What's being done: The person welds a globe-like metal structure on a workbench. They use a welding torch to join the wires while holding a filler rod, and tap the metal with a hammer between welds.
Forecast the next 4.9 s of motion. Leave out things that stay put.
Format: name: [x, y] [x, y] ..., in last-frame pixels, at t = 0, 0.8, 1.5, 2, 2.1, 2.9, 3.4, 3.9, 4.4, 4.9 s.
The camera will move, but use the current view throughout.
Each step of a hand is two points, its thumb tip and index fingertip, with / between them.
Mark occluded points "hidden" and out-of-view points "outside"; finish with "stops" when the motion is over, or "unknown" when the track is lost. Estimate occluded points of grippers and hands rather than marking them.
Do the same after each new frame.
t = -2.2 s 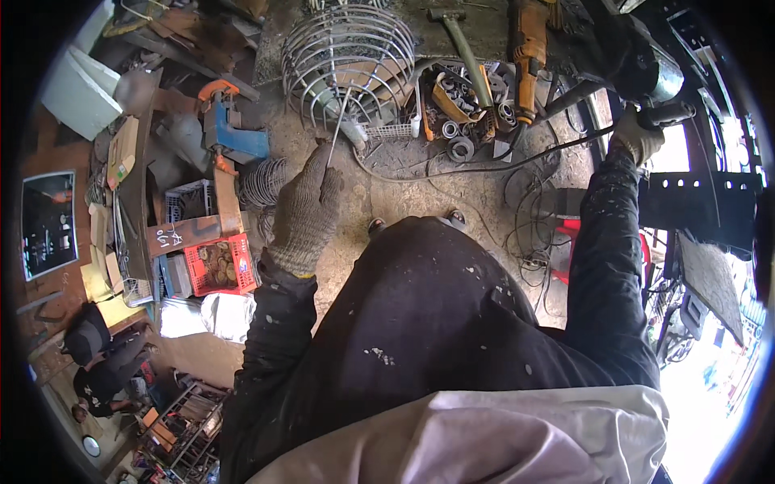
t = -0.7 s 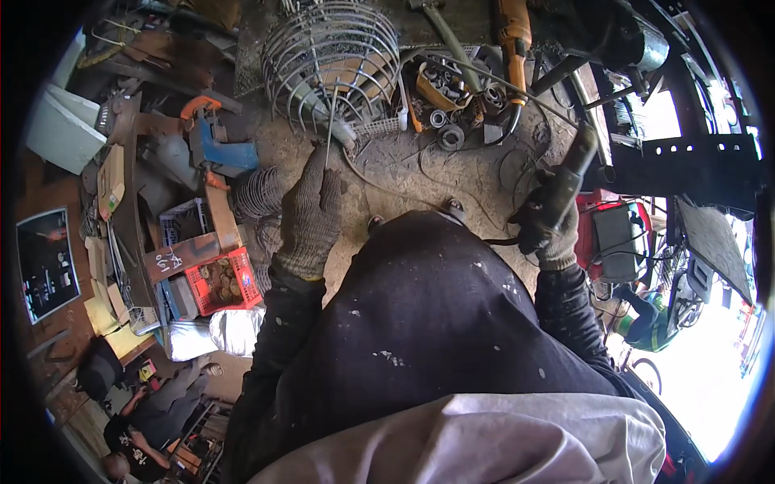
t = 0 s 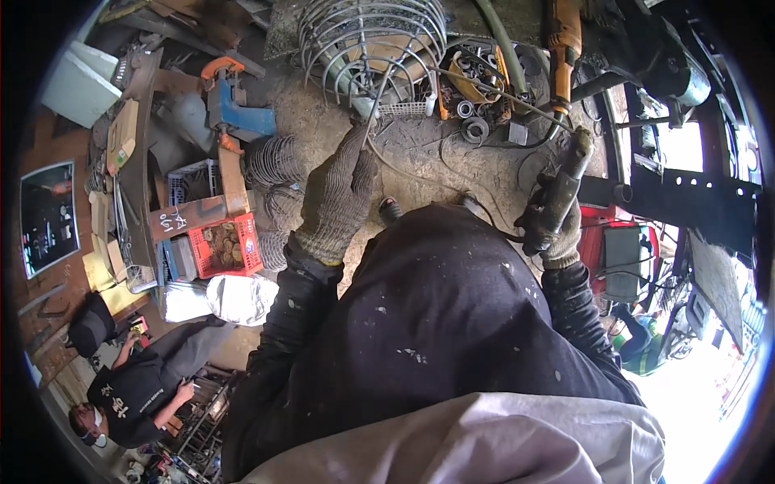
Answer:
welding torch (electrode holder): [563, 188] [554, 181] [563, 139] [561, 141] [558, 159] [532, 170] [526, 174] [523, 174] [518, 172] [516, 171]
thin metal filler rod: [375, 106] [373, 94] [375, 93] [368, 98] [366, 99] [356, 106] [359, 106] [358, 107] [357, 107] hidden
left hand: [364, 158]/[359, 129] [356, 156]/[350, 124] [371, 152]/[364, 113] [362, 155]/[357, 131] [359, 155]/[354, 131] [346, 159]/[338, 133] [352, 161]/[343, 133] [353, 164]/[343, 138] [351, 166]/[341, 140] [342, 176]/[336, 151]
right hand: [532, 205]/[538, 176] [532, 190]/[531, 169] [559, 141]/[536, 127] [564, 143]/[535, 133] [562, 150]/[537, 144] [506, 191]/[517, 160] [501, 194]/[510, 172] [500, 191]/[509, 173] [493, 192]/[505, 158] [498, 188]/[504, 168]

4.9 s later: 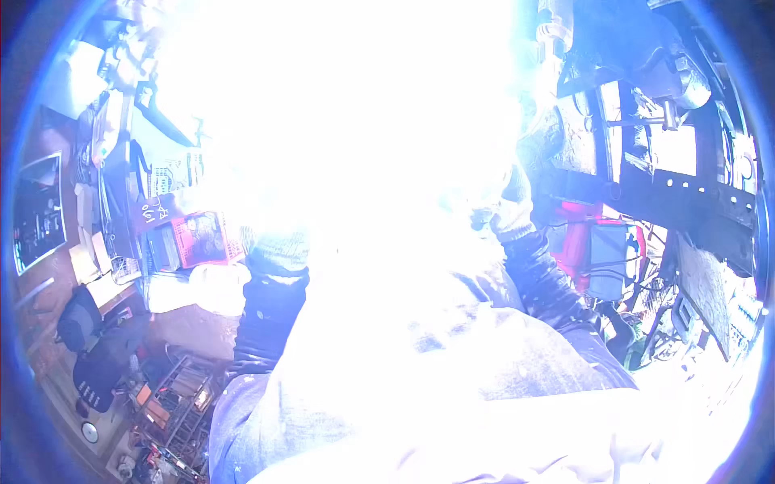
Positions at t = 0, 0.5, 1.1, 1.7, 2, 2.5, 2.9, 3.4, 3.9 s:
welding torch (electrode holder): [497, 166] [495, 165] [514, 165] [493, 166] [492, 163] [491, 159] [512, 166] [523, 170] [718, 229]
thin metal filler rod: hidden hidden [331, 99] [334, 93] [333, 94] [333, 96] [333, 97] [330, 100] [315, 101]
left hand: [314, 167]/[309, 142] [317, 154]/[311, 127] [322, 153]/[315, 129] [322, 158]/[315, 130] [321, 156]/[315, 128] [319, 159]/[313, 131] [325, 151]/[324, 127] [319, 154]/[315, 128] [312, 152]/[307, 132]
right hand: [476, 183]/[484, 162] [473, 184]/[485, 163] [485, 181]/[497, 155] [464, 190]/[482, 155] [466, 186]/[480, 156] [483, 178]/[477, 156] [482, 179]/[497, 151] [485, 184]/[503, 156] [697, 214]/[703, 211]

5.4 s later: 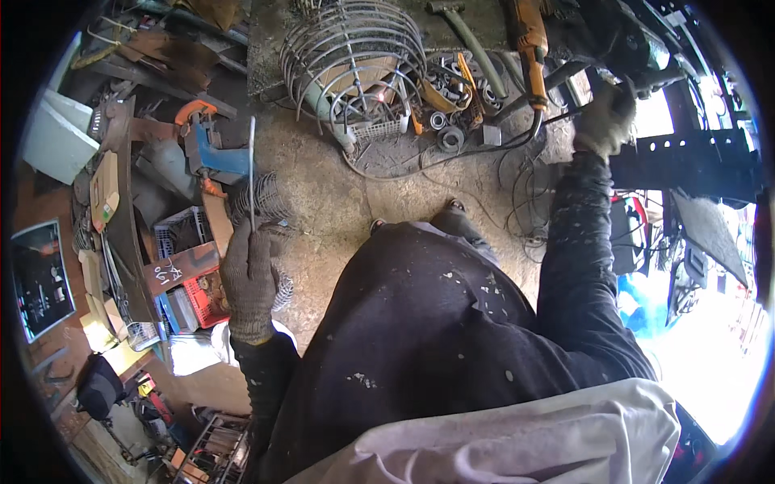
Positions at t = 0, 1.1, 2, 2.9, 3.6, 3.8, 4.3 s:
thin metal filler rod: [252, 172] outside outside stops
metal-handled hammer: [465, 34] [483, 121] [395, 157] [462, 152] [429, 156] [441, 153] [428, 155]
left hand: [260, 237]/[253, 218] outside outside outside stops
right hand: [605, 80]/[621, 77] [460, 146]/[475, 127] [385, 188]/[407, 156] [438, 171]/[458, 159] [404, 178]/[425, 155] [415, 168]/[443, 150] [402, 174]/[426, 154]

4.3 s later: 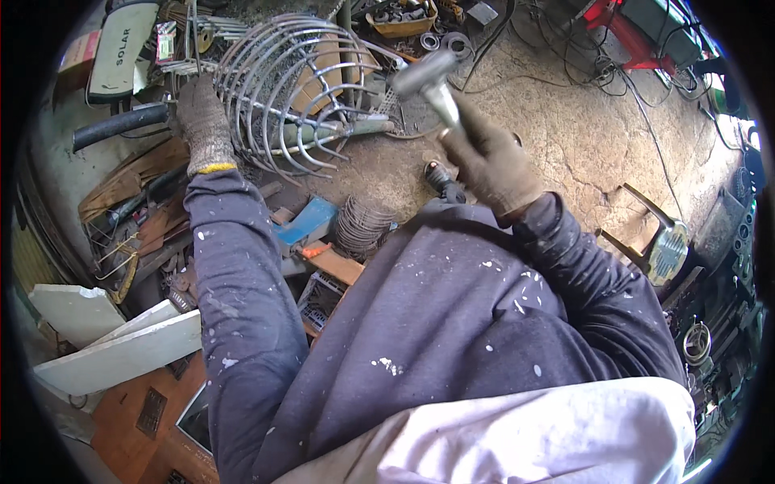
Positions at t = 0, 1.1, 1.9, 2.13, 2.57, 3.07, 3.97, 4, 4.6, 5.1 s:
metal-handled hammer: [440, 100] [412, 118] [455, 112] [441, 99] [441, 72] [478, 48] [449, 46] [447, 49] [426, 60] [450, 44]
globe-like wire cage: [297, 94] [290, 95] [285, 98] stops
left hand: [205, 84]/[207, 76] [202, 85]/[201, 81] [199, 82]/[197, 86] stops
right hand: [435, 140]/[439, 98] [432, 143]/[434, 104] [460, 147]/[461, 112] [450, 140]/[444, 104] [445, 117]/[446, 74] [464, 89]/[470, 53] [450, 83]/[451, 51] [447, 82]/[449, 49] [443, 92]/[434, 59] [459, 81]/[449, 56]

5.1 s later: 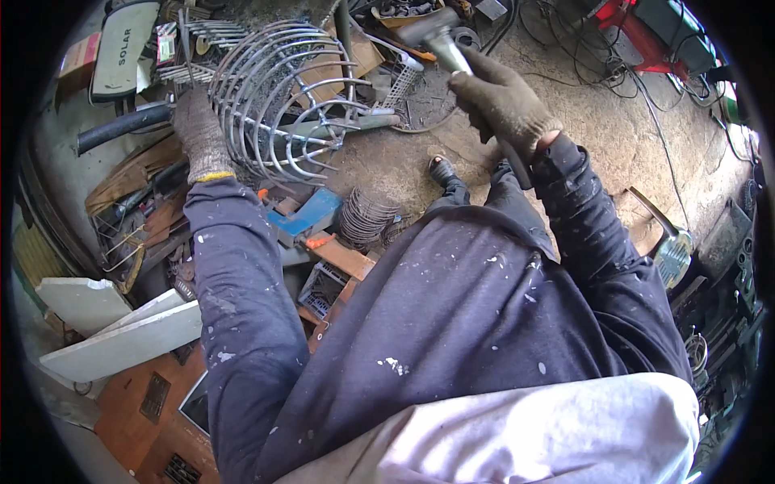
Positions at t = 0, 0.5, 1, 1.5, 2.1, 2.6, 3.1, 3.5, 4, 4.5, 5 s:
thin metal filler rod: [186, 47] [187, 49] [184, 54] [183, 61] [189, 69] [202, 53] [204, 53] [217, 41] [218, 45] [225, 31] [220, 37]
metal-handled hammer: [446, 51] [460, 35] [450, 76] [457, 85] [402, 14] outside [425, 71] [403, 80] [408, 91] [419, 80] [418, 66]
globe-like wire cage: [287, 100] [288, 102] [283, 106] [282, 109] [288, 113] [304, 101] [296, 105] stops
left hand: [200, 90]/[203, 89] [202, 92]/[203, 96] [198, 92]/[202, 94] [197, 107]/[198, 100] [204, 110]/[202, 100] [220, 96]/[215, 88] [210, 91]/[206, 88] [214, 63]/[225, 72] [226, 62]/[237, 72] stops
right hand: [452, 91]/[446, 62] [466, 64]/[459, 39] [458, 104]/[455, 80] [462, 117]/[460, 89] [415, 49]/[414, 18] [392, 21]/outside [424, 106]/[424, 84] [407, 111]/[402, 84] [410, 112]/[412, 91] [419, 107]/[416, 97] [412, 93]/[408, 87]

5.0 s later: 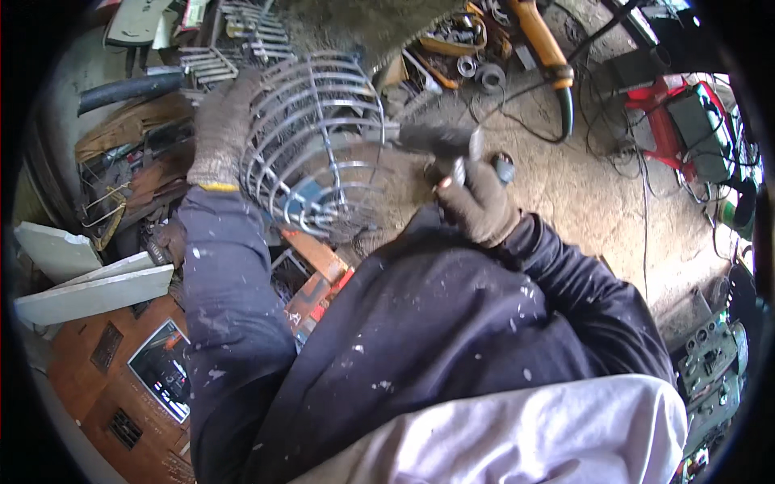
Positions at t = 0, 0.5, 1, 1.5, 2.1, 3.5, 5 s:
thin metal filler rod: [257, 33] [253, 34] [253, 38] [260, 20] [262, 11] [228, 202] [264, 244]
metal-handled hammer: [451, 155] [454, 150] [448, 149] [384, 6] [399, 35] stops
left hand: [251, 68]/[259, 79] [245, 64]/[255, 77] [256, 69]/[252, 79] [257, 57]/[256, 69] [252, 64]/[254, 72] [275, 218]/[277, 212] [298, 249]/[298, 245]
right hand: [436, 181]/[433, 163] [439, 180]/[436, 172] [432, 183]/[428, 165] [395, 40]/[400, 13] [489, 193]/[492, 160] [485, 188]/[483, 162] [535, 192]/[534, 173]

